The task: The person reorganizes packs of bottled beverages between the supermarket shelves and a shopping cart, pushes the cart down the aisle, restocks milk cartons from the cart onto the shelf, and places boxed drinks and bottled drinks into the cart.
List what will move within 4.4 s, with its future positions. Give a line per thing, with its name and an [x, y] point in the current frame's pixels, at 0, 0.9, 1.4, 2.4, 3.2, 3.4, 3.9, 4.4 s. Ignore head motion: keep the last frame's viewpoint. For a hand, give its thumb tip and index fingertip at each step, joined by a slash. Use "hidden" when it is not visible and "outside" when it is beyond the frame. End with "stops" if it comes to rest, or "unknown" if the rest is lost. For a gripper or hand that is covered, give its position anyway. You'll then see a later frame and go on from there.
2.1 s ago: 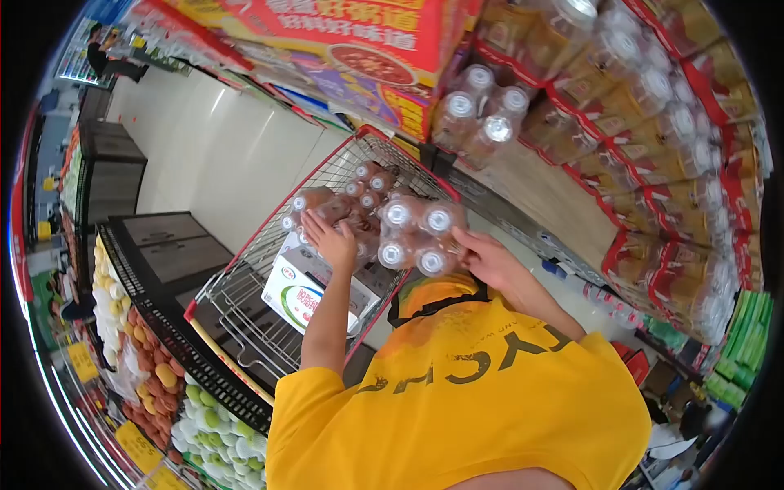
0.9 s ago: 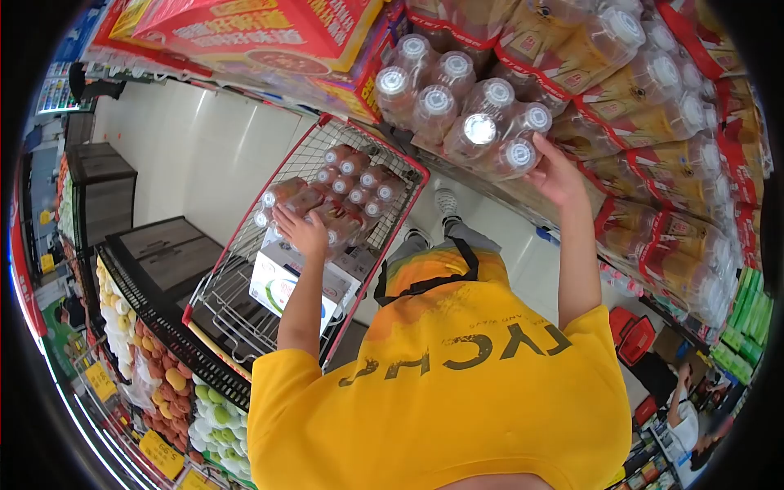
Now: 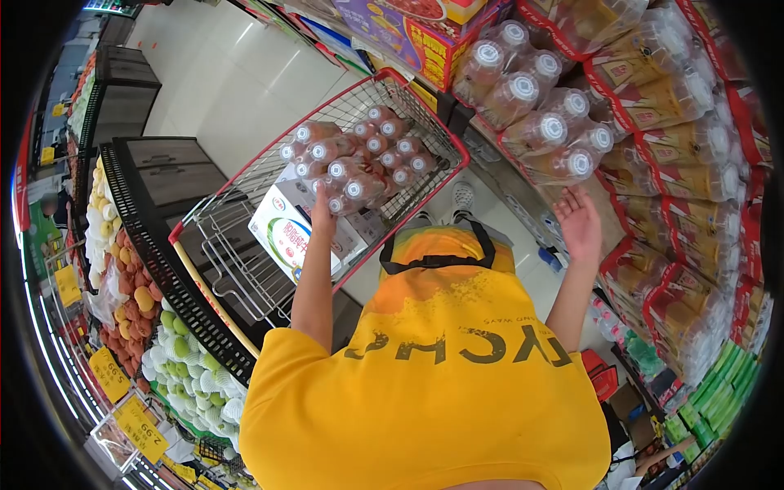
shrink-wrapped four-pack of bottled tea: [352, 186] [443, 186] [539, 256] [588, 192] [598, 193] [604, 196] stops
left hand: [318, 183]/[334, 183] [447, 194]/[439, 200] [553, 263]/[536, 260] [543, 203]/[538, 188] [468, 204]/[461, 199] [421, 211]/[418, 208] [293, 148]/[288, 161] [293, 137]/[269, 138]
right hand: [583, 193]/[572, 187] [508, 198]/[488, 192] [597, 268]/[586, 253] [637, 216]/[631, 204] [626, 227]/[622, 216] [638, 225]/[628, 212] [638, 210]/[628, 202] [639, 211]/[629, 204]

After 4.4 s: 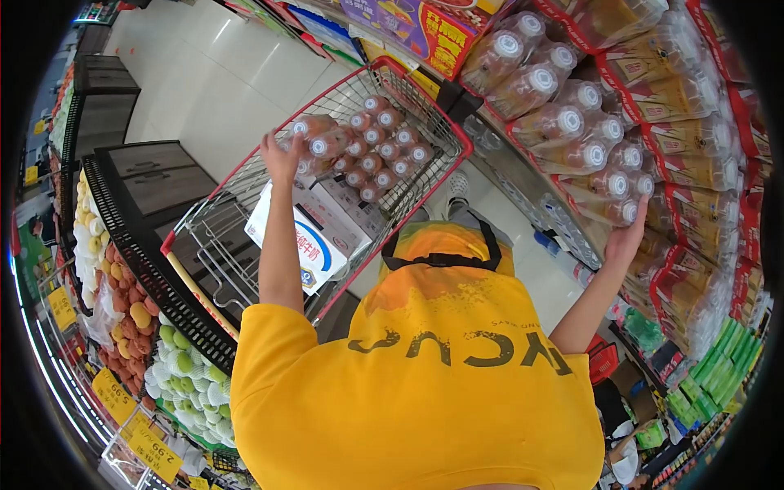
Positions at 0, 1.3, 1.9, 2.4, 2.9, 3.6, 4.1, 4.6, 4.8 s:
shrink-wrapped four-pack of bottled tea: [312, 145] [349, 168] [513, 233] [597, 291] [601, 252] [637, 229] stops
left hand: [290, 133]/[263, 134] [358, 185]/[333, 175] [513, 234]/[490, 248] [592, 314]/[582, 311] [602, 285]/[596, 288] [621, 276]/[626, 263] [561, 255]/[563, 250] [516, 247]/[519, 247] [496, 236]/[500, 236]
right hand: [646, 199]/[634, 191] [647, 198]/[637, 187] [554, 252]/[538, 248] [609, 282]/[603, 266] [609, 281]/[602, 268] [615, 273]/[615, 257] [605, 263]/[597, 248] [593, 248]/[580, 236] [585, 238]/[572, 226]

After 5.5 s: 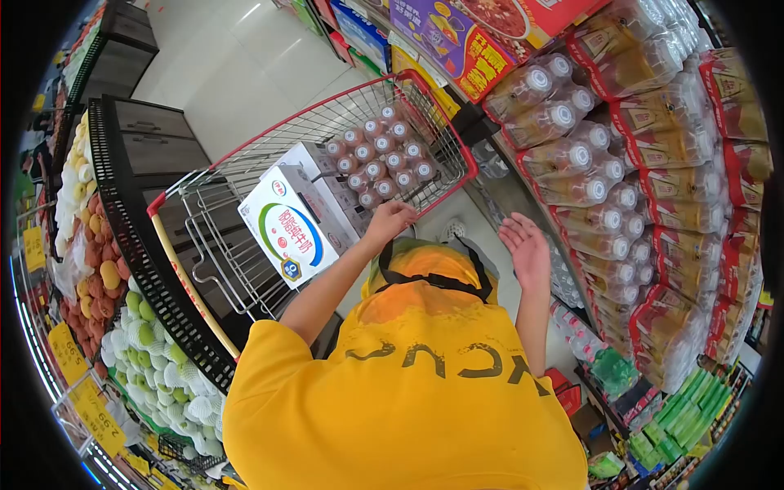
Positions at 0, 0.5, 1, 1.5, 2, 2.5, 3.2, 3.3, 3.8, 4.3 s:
shrink-wrapped four-pack of bottled tea: [410, 165] [410, 165] [412, 160] [417, 161] [421, 163] [444, 162] [572, 134] [591, 128] [645, 76] [606, 60]
left hand: [409, 212]/[414, 212] [406, 184]/[403, 185] [409, 180]/[394, 164] [430, 179]/[435, 155] [422, 182]/[431, 149] [436, 179]/[409, 161] [527, 171]/[521, 128] [563, 157]/[553, 110] [599, 108]/[617, 57] [577, 123]/[574, 103]
right hand: [528, 227]/[514, 215] [525, 252]/[515, 241] [532, 246]/[521, 238] [532, 280]/[528, 273] [526, 287]/[526, 286] [531, 253]/[530, 249] [570, 199]/[544, 162] [582, 198]/[560, 160] [637, 174]/[613, 136] [600, 165]/[585, 125]

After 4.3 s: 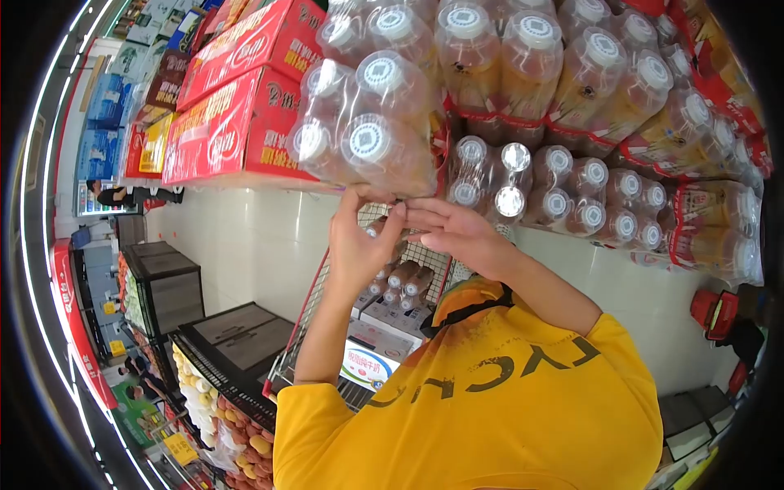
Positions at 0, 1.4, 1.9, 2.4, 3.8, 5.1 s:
shrink-wrapped four-pack of bottled tea: [368, 126] [385, 161] stops
shrink-wrapped four-pack of bottled tea: [408, 284] [416, 286] [424, 290] [421, 289] [495, 278] [504, 152]
left hand: [398, 210]/[383, 197] [413, 298]/[396, 286] [421, 301]/[408, 288] [423, 298]/[402, 294] [457, 366]/[448, 348] [512, 279]/[505, 237]
right hand: [426, 240]/[404, 206] [515, 301]/[509, 292] [518, 307]/[512, 298] [520, 309]/[515, 303] [545, 258]/[534, 256] [510, 228]/[541, 180]

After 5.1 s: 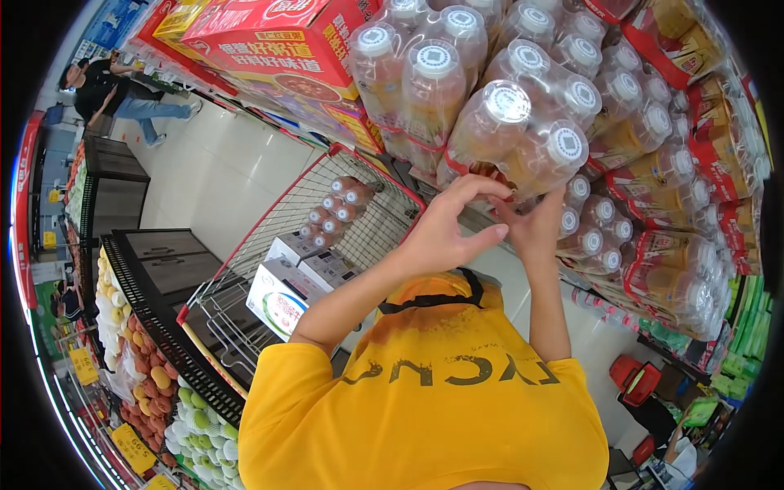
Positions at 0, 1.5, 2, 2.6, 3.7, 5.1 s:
shrink-wrapped four-pack of bottled tea: [521, 129] [503, 150] stops
shrink-wrapped four-pack of bottled tea: [323, 227] [325, 221] [331, 226] [340, 238] [357, 251] [428, 254]
left hand: [500, 234]/[505, 193] [330, 231]/[315, 221] [332, 237]/[315, 223] [343, 232]/[334, 233] [369, 240]/[360, 232] [422, 300]/[396, 290]
right hand: [500, 199]/[542, 166] [496, 192]/[536, 164] [499, 192]/[529, 168] [499, 194]/[528, 171] [496, 194]/[518, 173] [448, 266]/[420, 266]

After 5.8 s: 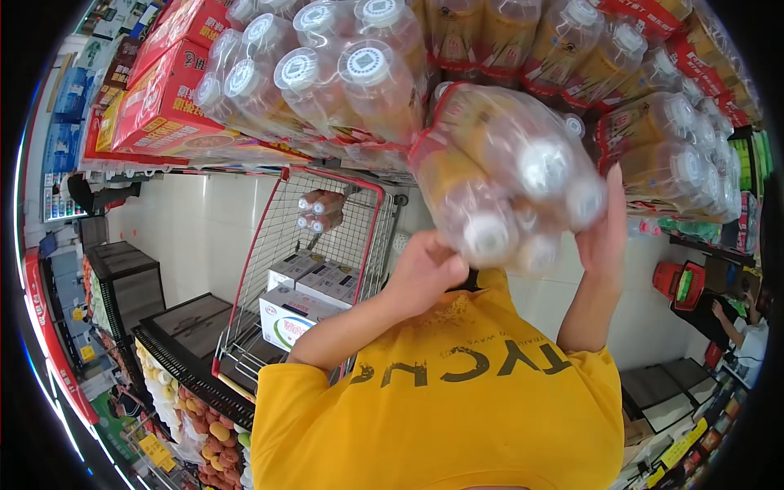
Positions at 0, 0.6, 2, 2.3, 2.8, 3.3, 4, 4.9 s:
shrink-wrapped four-pack of bottled tea: [508, 178] [484, 71] [476, 104] stops
shrink-wrapped four-pack of bottled tea: [320, 212] [320, 212] [320, 212] [320, 212] [319, 212] [326, 212] [317, 246] [543, 256]
left hand: [469, 267]/[479, 241] [468, 164]/[490, 116] [362, 238]/[372, 234] [319, 228]/[326, 232] [310, 207]/[299, 214] [314, 216]/[321, 220] [303, 255]/[290, 231] [536, 331]/[553, 269]
right hand: [613, 170]/[566, 150] [506, 167]/[535, 115] [432, 62]/[445, 35] [431, 65]/[449, 32] [422, 70]/[445, 31] [425, 68]/[449, 29] [427, 203]/[418, 162] [573, 246]/[544, 235]

